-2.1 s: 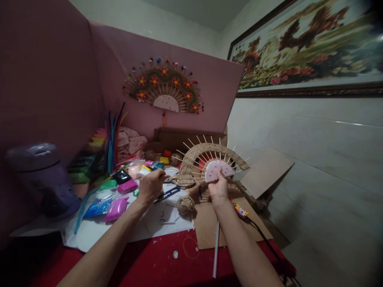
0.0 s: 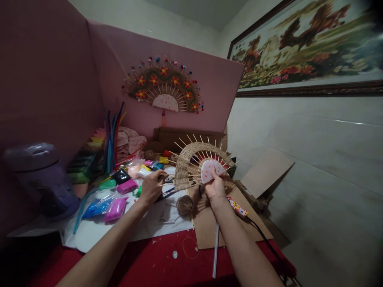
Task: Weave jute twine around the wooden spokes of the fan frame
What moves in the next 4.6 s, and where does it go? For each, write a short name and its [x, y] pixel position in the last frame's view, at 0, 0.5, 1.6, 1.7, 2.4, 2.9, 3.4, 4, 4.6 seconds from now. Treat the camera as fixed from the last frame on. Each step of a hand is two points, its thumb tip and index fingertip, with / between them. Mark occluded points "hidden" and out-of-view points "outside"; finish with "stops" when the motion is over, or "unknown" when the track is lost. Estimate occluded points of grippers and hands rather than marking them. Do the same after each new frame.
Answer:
twine-woven fan frame with wooden spokes: [203, 163] [202, 167] hidden hidden [195, 169] [194, 171] [192, 172] [194, 174] [193, 170]
left hand: [168, 175]/[168, 177] [161, 172]/[164, 172] [164, 173]/[164, 173] [165, 175]/[166, 174] [166, 179]/[169, 175] [160, 170]/[161, 170] [155, 168]/[157, 168] [160, 169]/[159, 170] [169, 183]/[175, 178]

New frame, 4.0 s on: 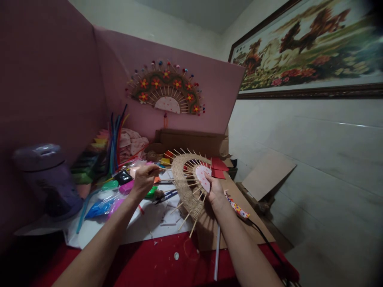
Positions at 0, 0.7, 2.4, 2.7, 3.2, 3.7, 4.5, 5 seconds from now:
twine-woven fan frame with wooden spokes: [195, 175] [195, 171] hidden [214, 162] [214, 162] [211, 162] [213, 161] [202, 167]
left hand: [162, 170]/[162, 171] [170, 184]/[177, 180] [184, 185]/[181, 179] [182, 181]/[181, 181] [182, 180]/[182, 183] [185, 182]/[183, 189] [181, 181]/[180, 181] [163, 177]/[166, 169]

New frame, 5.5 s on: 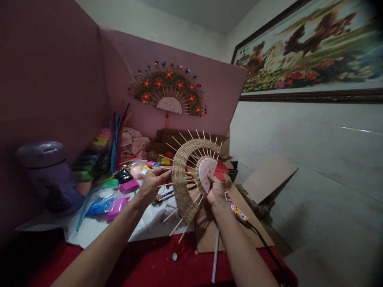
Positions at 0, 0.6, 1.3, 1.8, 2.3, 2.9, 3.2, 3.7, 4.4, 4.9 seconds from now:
twine-woven fan frame with wooden spokes: [197, 172] [194, 176] [190, 183] [190, 185] [189, 184] [188, 186] [187, 188] [187, 188] [187, 189] [192, 184]
left hand: [173, 173]/[176, 169] [170, 170]/[170, 170] [160, 167]/[158, 167] [155, 165]/[156, 166] [155, 171]/[158, 168] [158, 172]/[160, 170] [151, 171]/[155, 165] [151, 166]/[152, 162] [155, 167]/[153, 164] [164, 175]/[164, 174]
right hand: [205, 172]/[206, 168] [203, 174]/[203, 169] [201, 176]/[197, 173] [202, 173]/[199, 173] [202, 174]/[198, 173] [199, 177]/[197, 177] [198, 179]/[195, 177] [196, 181]/[193, 180] [206, 170]/[200, 169] unknown

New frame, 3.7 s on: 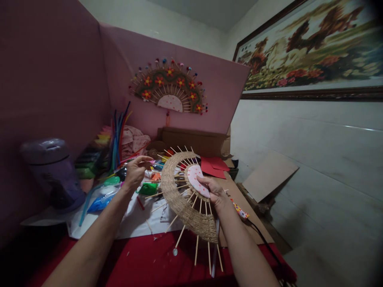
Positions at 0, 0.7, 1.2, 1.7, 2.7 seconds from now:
twine-woven fan frame with wooden spokes: [187, 186] [187, 186] [193, 182] [198, 177] [207, 170]
left hand: [151, 164]/[153, 160] [156, 165]/[154, 162] [165, 173]/[164, 172] [169, 175]/[168, 173] [158, 168]/[159, 166]
right hand: [197, 179]/[193, 177] [207, 168]/[201, 167] unknown

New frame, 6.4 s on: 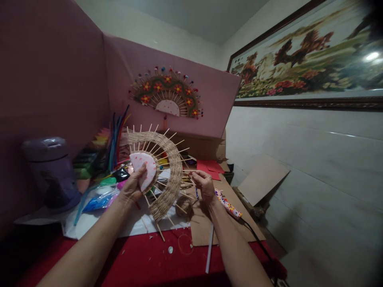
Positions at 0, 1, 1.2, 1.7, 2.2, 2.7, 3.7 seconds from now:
twine-woven fan frame with wooden spokes: [156, 166] [154, 162] [154, 162] [154, 163] [154, 162] [151, 161] [161, 144]
left hand: [147, 167]/[150, 165] [148, 169]/[149, 162] [148, 169]/[150, 162] [148, 168]/[149, 161] [147, 170]/[148, 162] [146, 168]/[146, 161] [161, 153]/[159, 148]
right hand: [193, 174]/[190, 175] [199, 171]/[197, 176] [199, 173]/[196, 176] [191, 179]/[191, 180] [187, 182]/[188, 182] [188, 182]/[186, 184] [199, 170]/[197, 172]

